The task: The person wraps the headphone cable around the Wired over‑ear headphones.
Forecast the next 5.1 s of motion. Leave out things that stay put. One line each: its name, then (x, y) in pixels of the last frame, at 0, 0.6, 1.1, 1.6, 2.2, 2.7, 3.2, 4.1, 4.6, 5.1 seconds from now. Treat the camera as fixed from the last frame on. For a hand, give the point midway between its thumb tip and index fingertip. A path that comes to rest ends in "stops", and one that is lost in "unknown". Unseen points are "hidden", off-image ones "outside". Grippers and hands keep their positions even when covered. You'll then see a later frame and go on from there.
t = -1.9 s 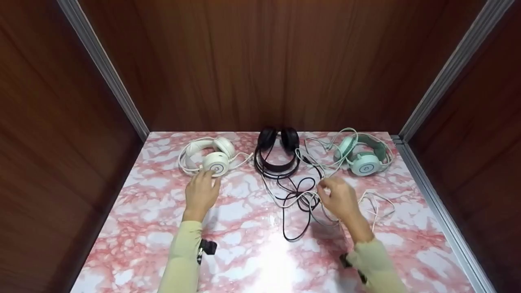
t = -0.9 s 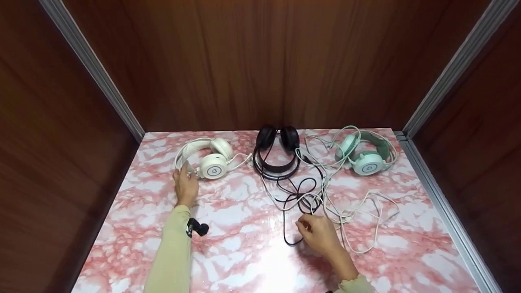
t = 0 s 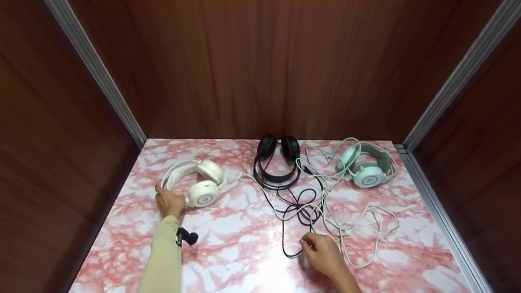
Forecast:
white over-ear headphones with cable: (194, 182) (203, 207) (208, 209) (219, 217) (225, 218) (249, 217) (265, 196) (231, 186) (229, 190) (250, 226)
left hand: (172, 189) (180, 207) (189, 210) (197, 217) (196, 217) (217, 212) (230, 200) (213, 190) (211, 181) (225, 194)
right hand: (304, 239) (299, 246) (301, 244) (302, 242) (307, 222) (296, 190) (284, 214) (333, 225) (340, 193) (329, 164)

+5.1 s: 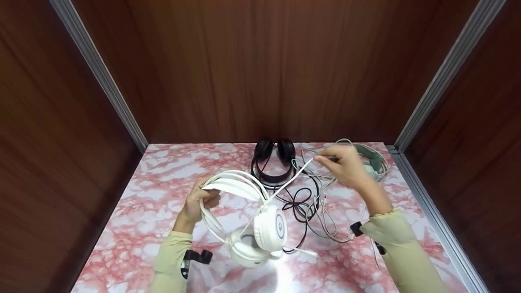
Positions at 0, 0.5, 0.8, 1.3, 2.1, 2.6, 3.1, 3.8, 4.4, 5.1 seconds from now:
white over-ear headphones with cable: (247, 216) (252, 171) (213, 165) (187, 173) (230, 200) (245, 211) (227, 171) (226, 174) (182, 177) (209, 189)
left hand: (223, 187) (218, 178) (190, 179) (168, 185) (217, 174) (215, 184) (198, 180) (195, 188) (159, 187) (188, 173)
right hand: (319, 158) (286, 197) (304, 212) (322, 218) (331, 156) (318, 161) (294, 206) (293, 223) (313, 221) (324, 195)

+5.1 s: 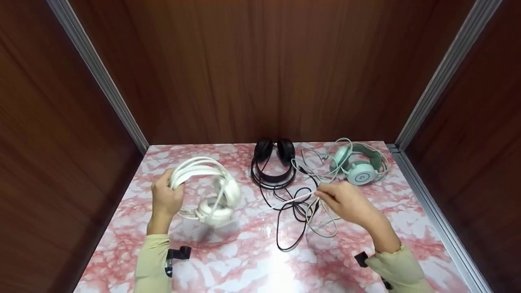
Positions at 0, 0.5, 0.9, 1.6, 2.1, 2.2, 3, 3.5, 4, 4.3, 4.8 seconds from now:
white over-ear headphones with cable: (208, 190) (234, 221) (242, 208) (245, 220) (256, 211) (257, 209) (234, 185) (214, 182) (196, 182) (210, 186) (234, 209)
left hand: (187, 174) (219, 188) (226, 183) (220, 196) (235, 196) (237, 196) (214, 202) (191, 194) (173, 189) (187, 183) (215, 181)
right hand: (322, 195) (317, 176) (316, 176) (320, 164) (304, 177) (300, 183) (288, 219) (297, 221) (318, 217) (327, 213) (327, 195)

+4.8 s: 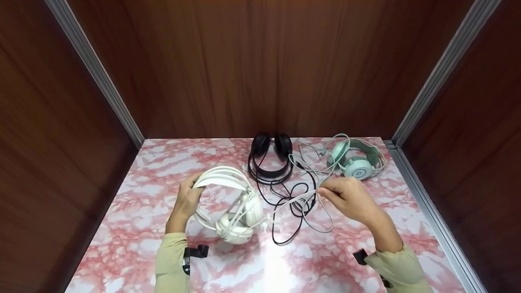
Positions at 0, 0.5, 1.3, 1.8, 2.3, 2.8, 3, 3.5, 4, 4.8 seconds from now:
white over-ear headphones with cable: (231, 205) (254, 217) (260, 196) (260, 198) (266, 200) (257, 220) (253, 226) (255, 233) (255, 232) (214, 189)
left hand: (212, 176) (223, 197) (235, 196) (230, 201) (241, 206) (244, 185) (250, 193) (252, 207) (244, 213) (201, 179)
right hand: (324, 191) (318, 172) (291, 194) (285, 207) (293, 199) (287, 208) (281, 212) (276, 211) (281, 200) (308, 222)

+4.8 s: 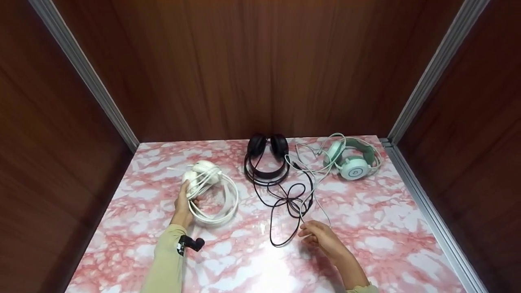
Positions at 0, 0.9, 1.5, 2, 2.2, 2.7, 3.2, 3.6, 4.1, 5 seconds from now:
black over-ear headphones with cable: (266, 159) (266, 159) (266, 159) (266, 159) (266, 159) (266, 159) (263, 157) (267, 160) (273, 172) (302, 192)
left hand: (197, 182) (195, 185) (185, 197) (233, 200) (249, 206) (263, 208) (262, 212) (258, 216) (251, 214) (237, 201)
right hand: (305, 223) (306, 231) (304, 231) (295, 203) (290, 188) (281, 173) (278, 174) (271, 168) (285, 166) (343, 188)

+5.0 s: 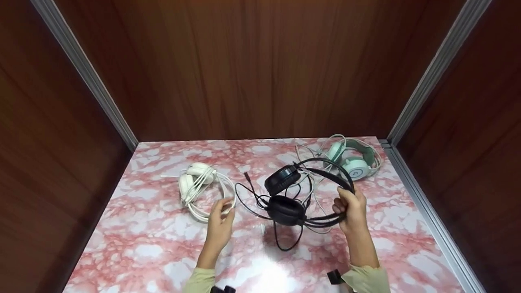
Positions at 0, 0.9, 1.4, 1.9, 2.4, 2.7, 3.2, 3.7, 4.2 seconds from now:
black over-ear headphones with cable: (307, 193) (302, 193) (306, 198) (309, 197) (297, 183) (308, 172) (312, 170) (339, 166) (345, 169)
left hand: (239, 201) (248, 190) (250, 190) (249, 179) (278, 206) (275, 198) (284, 203) (263, 202) (251, 191)
right hand: (345, 189) (337, 186) (337, 185) (352, 195) (341, 190) (345, 183) (344, 182) (372, 177) (377, 174)

